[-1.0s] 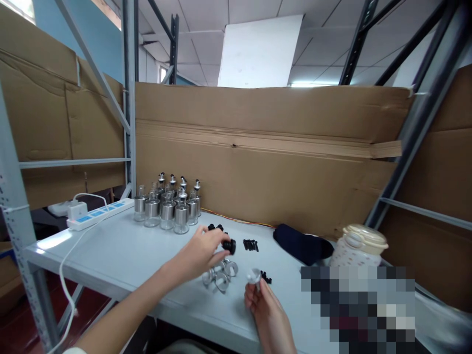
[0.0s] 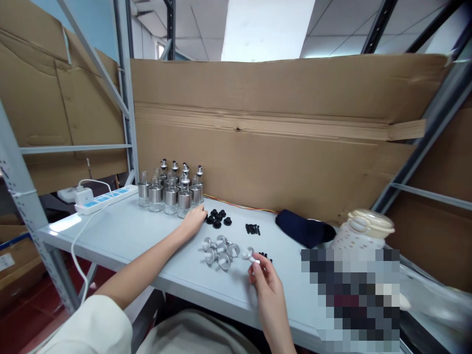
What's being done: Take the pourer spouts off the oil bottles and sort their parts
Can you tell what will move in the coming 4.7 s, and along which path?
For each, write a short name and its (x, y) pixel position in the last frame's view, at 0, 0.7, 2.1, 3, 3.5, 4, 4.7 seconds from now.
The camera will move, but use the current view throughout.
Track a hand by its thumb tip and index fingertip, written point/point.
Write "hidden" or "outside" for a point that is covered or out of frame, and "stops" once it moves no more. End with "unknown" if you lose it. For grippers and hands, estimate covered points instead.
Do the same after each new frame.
silver metal pourer spout: (249, 256) (232, 262) (229, 264) (229, 264) (229, 264) hidden hidden
silver metal pourer spout: (185, 181) (185, 181) (185, 181) (185, 176) (187, 178) (247, 262) (248, 277)
black spout flip lever: (185, 174) (185, 174) (185, 174) (185, 167) (188, 171) (255, 254) (254, 264)
black round spout stopper: hidden hidden hidden hidden hidden (237, 266) (240, 283)
left hand: (202, 216)/(205, 219) (206, 211)/(213, 205) (191, 180)/(190, 181) (189, 178)/(187, 175) (194, 181)/(192, 180) (252, 269)/(245, 267) (251, 282)/(248, 274)
right hand: (254, 261)/(250, 257) (242, 266)/(243, 262) (245, 271)/(240, 266) (235, 273)/(231, 271) (233, 274)/(228, 276) (259, 267)/(253, 259) (255, 271)/(250, 258)

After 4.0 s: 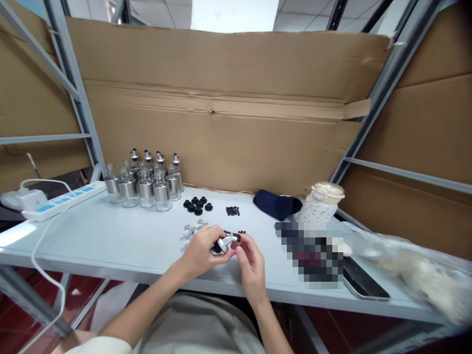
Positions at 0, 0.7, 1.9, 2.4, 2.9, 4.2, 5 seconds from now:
silver metal pourer spout: (226, 243) (227, 256) (235, 260) (226, 251) (228, 253) (231, 247) (228, 253)
black spout flip lever: (232, 234) (232, 243) (239, 249) (244, 211) (242, 212) (238, 214) (238, 214)
small black spout tip: (238, 237) hidden hidden (233, 239) (234, 240) (235, 243) (233, 245)
black round spout stopper: (217, 248) (221, 263) (227, 267) (220, 260) (221, 260) hidden hidden
left hand: (231, 248)/(224, 248) (230, 260)/(227, 253) (241, 270)/(231, 263) (231, 256)/(226, 257) (232, 256)/(227, 257) (236, 251)/(231, 255) (231, 250)/(227, 262)
right hand: (236, 245)/(231, 239) (233, 249)/(229, 239) (246, 245)/(234, 249) (250, 211)/(246, 213) (249, 216)/(245, 216) (236, 240)/(229, 240) (235, 244)/(231, 251)

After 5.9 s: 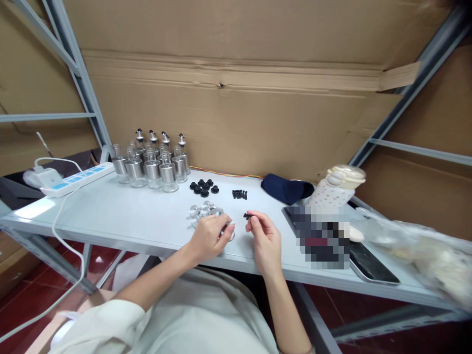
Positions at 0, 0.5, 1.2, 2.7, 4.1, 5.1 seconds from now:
silver metal pourer spout: (229, 232) (230, 230) (232, 229) (232, 232) (224, 236) (232, 216)
small black spout tip: (247, 215) (259, 223) (254, 220) stops
black round spout stopper: hidden hidden hidden (225, 235) (217, 235) (189, 188)
left hand: (232, 226)/(230, 233) (234, 226)/(230, 235) (236, 227)/(232, 233) (240, 232)/(233, 231) (212, 216)/(198, 233) (185, 189)/(190, 188)
right hand: (253, 217)/(247, 217) (263, 224)/(258, 222) (258, 220)/(253, 219) (254, 215)/(246, 215) (223, 247)/(222, 242) (236, 220)/(232, 218)

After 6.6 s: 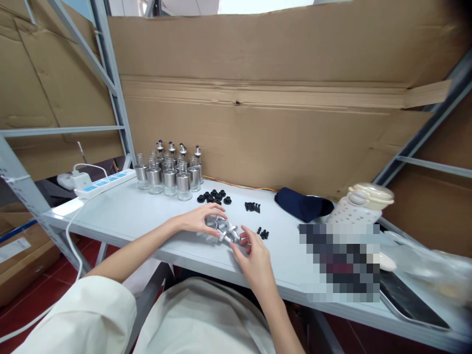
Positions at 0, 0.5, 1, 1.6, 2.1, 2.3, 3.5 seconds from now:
silver metal pourer spout: (235, 238) (233, 235) (249, 234) (242, 241) (236, 235) stops
steel-sleeved glass oil bottle with spout: (198, 165) (198, 165) (198, 165) (199, 167) (202, 148) (194, 109) (184, 185)
left hand: (220, 238)/(228, 222) (221, 233)/(228, 219) (197, 147)/(197, 138) (199, 155)/(201, 150) (198, 131)/(201, 128) (189, 79)/(186, 74) (183, 168)/(184, 165)
right hand: (235, 242)/(237, 228) (239, 241)/(243, 227) (250, 242)/(252, 258) (247, 242)/(239, 234) (240, 242)/(234, 236) stops

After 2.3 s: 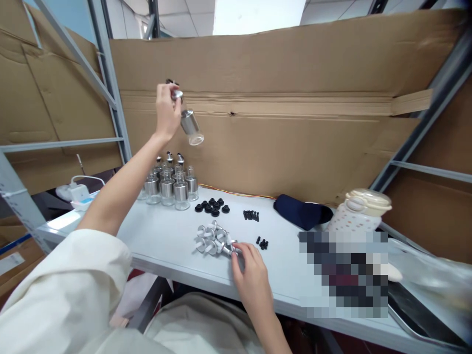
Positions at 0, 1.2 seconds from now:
steel-sleeved glass oil bottle with spout: (189, 122) (181, 195)
left hand: (184, 94)/(181, 90) (179, 178)/(181, 175)

